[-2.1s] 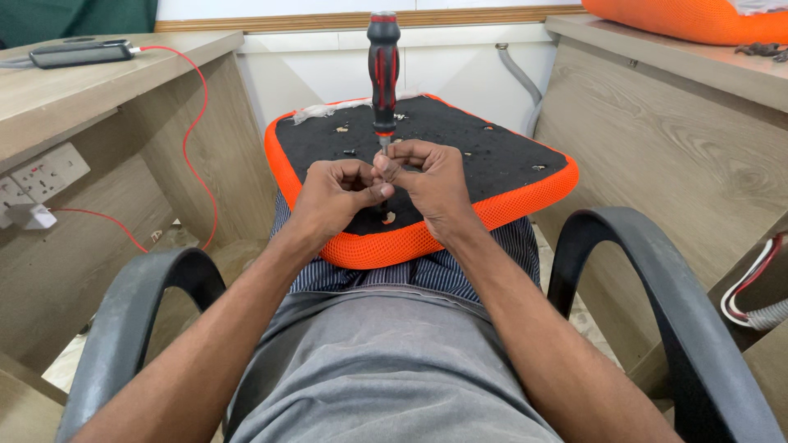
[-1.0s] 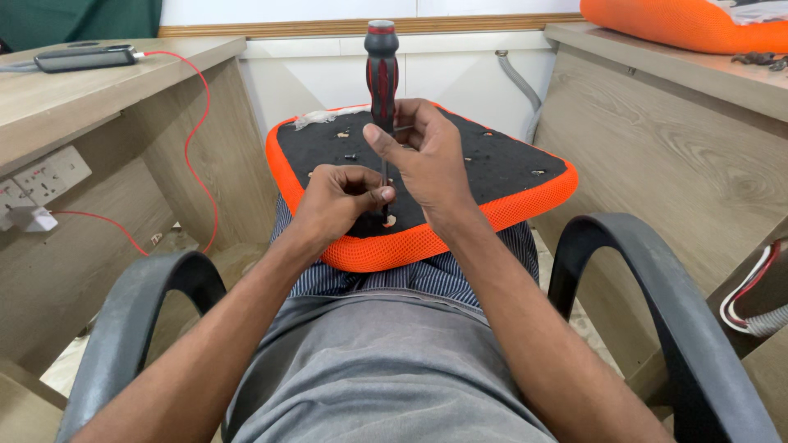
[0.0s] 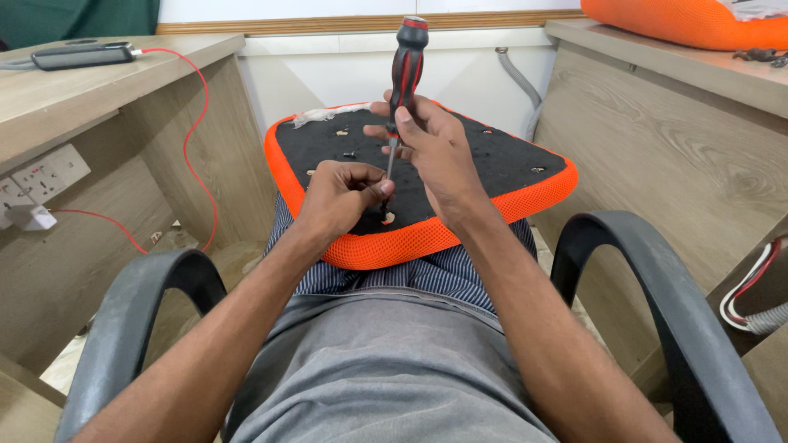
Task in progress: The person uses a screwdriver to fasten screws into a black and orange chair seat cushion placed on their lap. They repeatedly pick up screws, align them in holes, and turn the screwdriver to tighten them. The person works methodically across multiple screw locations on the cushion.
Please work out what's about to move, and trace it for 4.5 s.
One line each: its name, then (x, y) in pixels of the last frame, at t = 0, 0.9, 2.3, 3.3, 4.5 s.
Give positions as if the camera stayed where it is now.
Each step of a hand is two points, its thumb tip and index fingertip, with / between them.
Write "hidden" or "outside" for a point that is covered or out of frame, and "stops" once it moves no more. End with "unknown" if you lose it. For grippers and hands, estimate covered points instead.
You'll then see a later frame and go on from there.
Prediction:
red and black screwdriver: (400, 108) (399, 106) (380, 107) (375, 114) (388, 109)
right hand: (401, 108)/(385, 99) (372, 126)/(404, 109) (378, 122)/(372, 119) (359, 123)/(375, 114) (373, 114)/(393, 110)

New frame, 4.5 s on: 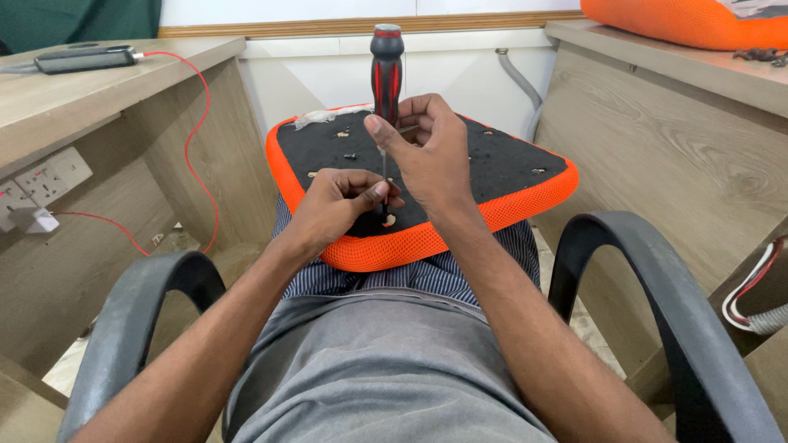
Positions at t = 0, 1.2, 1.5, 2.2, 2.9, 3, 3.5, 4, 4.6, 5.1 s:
left hand: (386, 186)/(398, 193) (388, 191)/(399, 193) (395, 198)/(395, 197) (387, 196)/(378, 200) (393, 192)/(388, 194) (394, 192)/(383, 196) (387, 191)/(392, 193) (394, 197)/(383, 198) (390, 190)/(394, 194) (386, 192)/(396, 197)
right hand: (370, 119)/(390, 114) (387, 113)/(379, 104) (371, 122)/(389, 112) (358, 146)/(369, 117) (373, 137)/(391, 121) (377, 129)/(376, 115) (363, 140)/(387, 125) (383, 114)/(372, 124) (381, 129)/(376, 120) (383, 123)/(367, 119)

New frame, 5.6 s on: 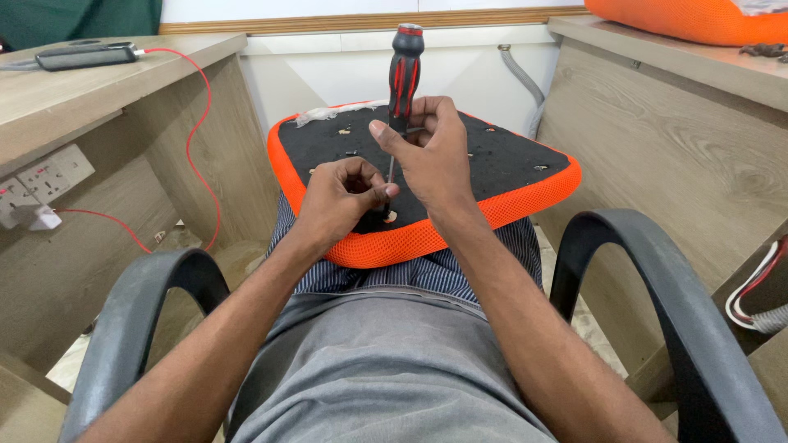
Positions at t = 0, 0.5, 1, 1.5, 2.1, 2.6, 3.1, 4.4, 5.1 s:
red and black screwdriver: (399, 116) (395, 112) (376, 114) (387, 112) (384, 116) (386, 117) (396, 115) (382, 119) (400, 120)
right hand: (373, 125)/(402, 110) (389, 112)/(373, 102) (374, 130)/(370, 116) (381, 115)/(376, 106) (362, 127)/(386, 110) (370, 131)/(386, 114) (378, 119)/(371, 104) (372, 135)/(380, 113) (365, 132)/(404, 116)

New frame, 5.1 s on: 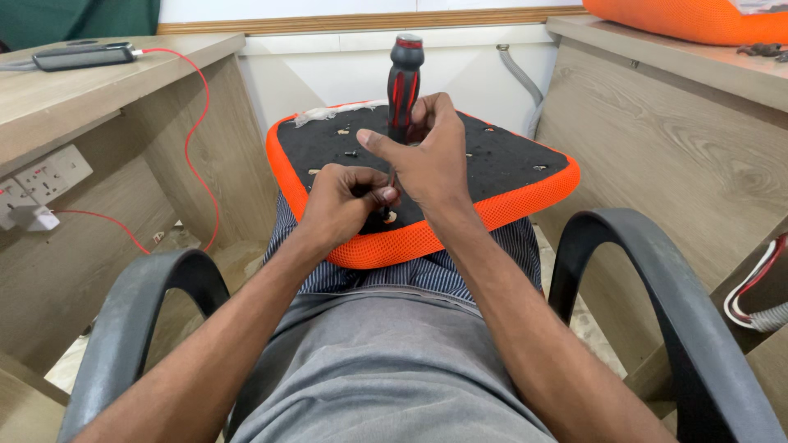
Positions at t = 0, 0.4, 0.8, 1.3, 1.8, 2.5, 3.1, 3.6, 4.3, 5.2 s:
red and black screwdriver: (399, 121) (383, 118) (380, 123) (385, 122) (388, 120) (391, 122) (395, 121) (387, 123) (381, 123) (402, 121)
right hand: (364, 133)/(403, 116) (381, 126)/(372, 107) (356, 136)/(383, 119) (369, 140)/(383, 125) (369, 126)/(372, 116) (372, 137)/(389, 117) (378, 129)/(385, 117) (372, 132)/(369, 108) (370, 133)/(372, 117) (384, 132)/(395, 122)

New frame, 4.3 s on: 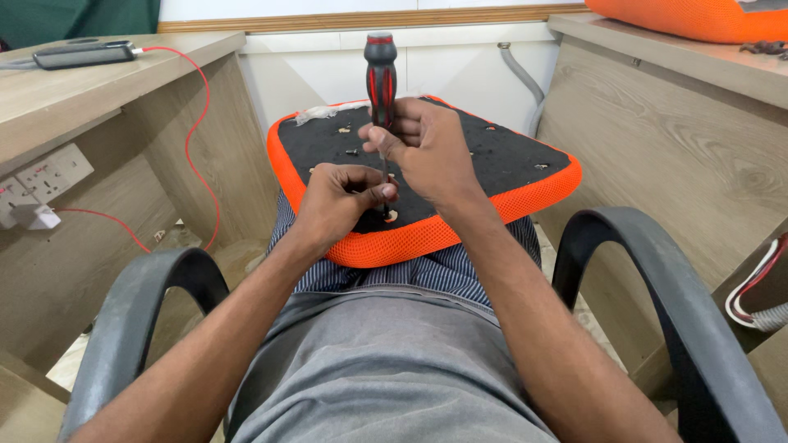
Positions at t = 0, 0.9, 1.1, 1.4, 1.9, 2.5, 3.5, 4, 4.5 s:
red and black screwdriver: (382, 119) (402, 117) (394, 116) (395, 116) (398, 117) (397, 118) (508, 139) (508, 138) (525, 137)
black and orange seat cushion: (421, 172) (421, 172) (421, 172) (421, 172) (421, 172) (421, 172) (421, 172) (412, 168) (406, 164)
left hand: (393, 187)/(395, 185) (388, 187)/(395, 187) (388, 185)/(396, 189) (386, 185)/(394, 190) (387, 187)/(395, 195) (386, 187)/(394, 197) (351, 187)/(353, 167) (314, 175)/(280, 167) (304, 170)/(292, 182)
right hand: (370, 129)/(373, 113) (384, 128)/(395, 118) (393, 129)/(386, 112) (389, 129)/(393, 114) (388, 129)/(383, 114) (389, 130)/(387, 120) (489, 127)/(490, 134) (489, 128)/(497, 132) (515, 125)/(516, 132)

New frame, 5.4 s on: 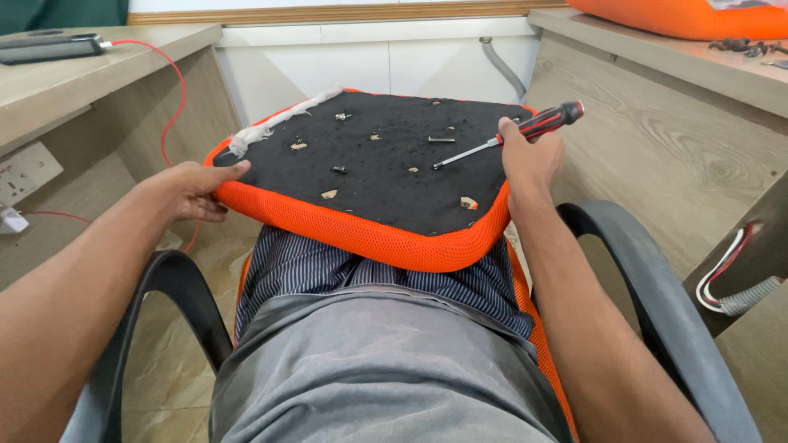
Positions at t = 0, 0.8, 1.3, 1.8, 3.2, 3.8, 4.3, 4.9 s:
red and black screwdriver: (517, 132) (519, 159) (502, 148) (497, 155) (459, 126) (456, 128) stops
black and orange seat cushion: (376, 166) (380, 189) (370, 191) stops
small dark screw: (339, 170) (339, 170) (339, 170) (339, 170) (353, 205) (355, 205) (384, 218) (382, 220)
left hand: (242, 167)/(220, 183) (202, 209)/(203, 222) (199, 217)/(172, 222) (201, 222)/(178, 234) (360, 217)/(370, 203) (358, 213)/(357, 204) (386, 227)/(383, 221) (387, 229)/(391, 214)
right hand: (506, 127)/(513, 140) (516, 147)/(518, 155) (498, 138)/(505, 143) (487, 145)/(504, 150) (449, 113)/(449, 135) (447, 114)/(450, 141) (445, 120)/(448, 143) (445, 121)/(448, 141)

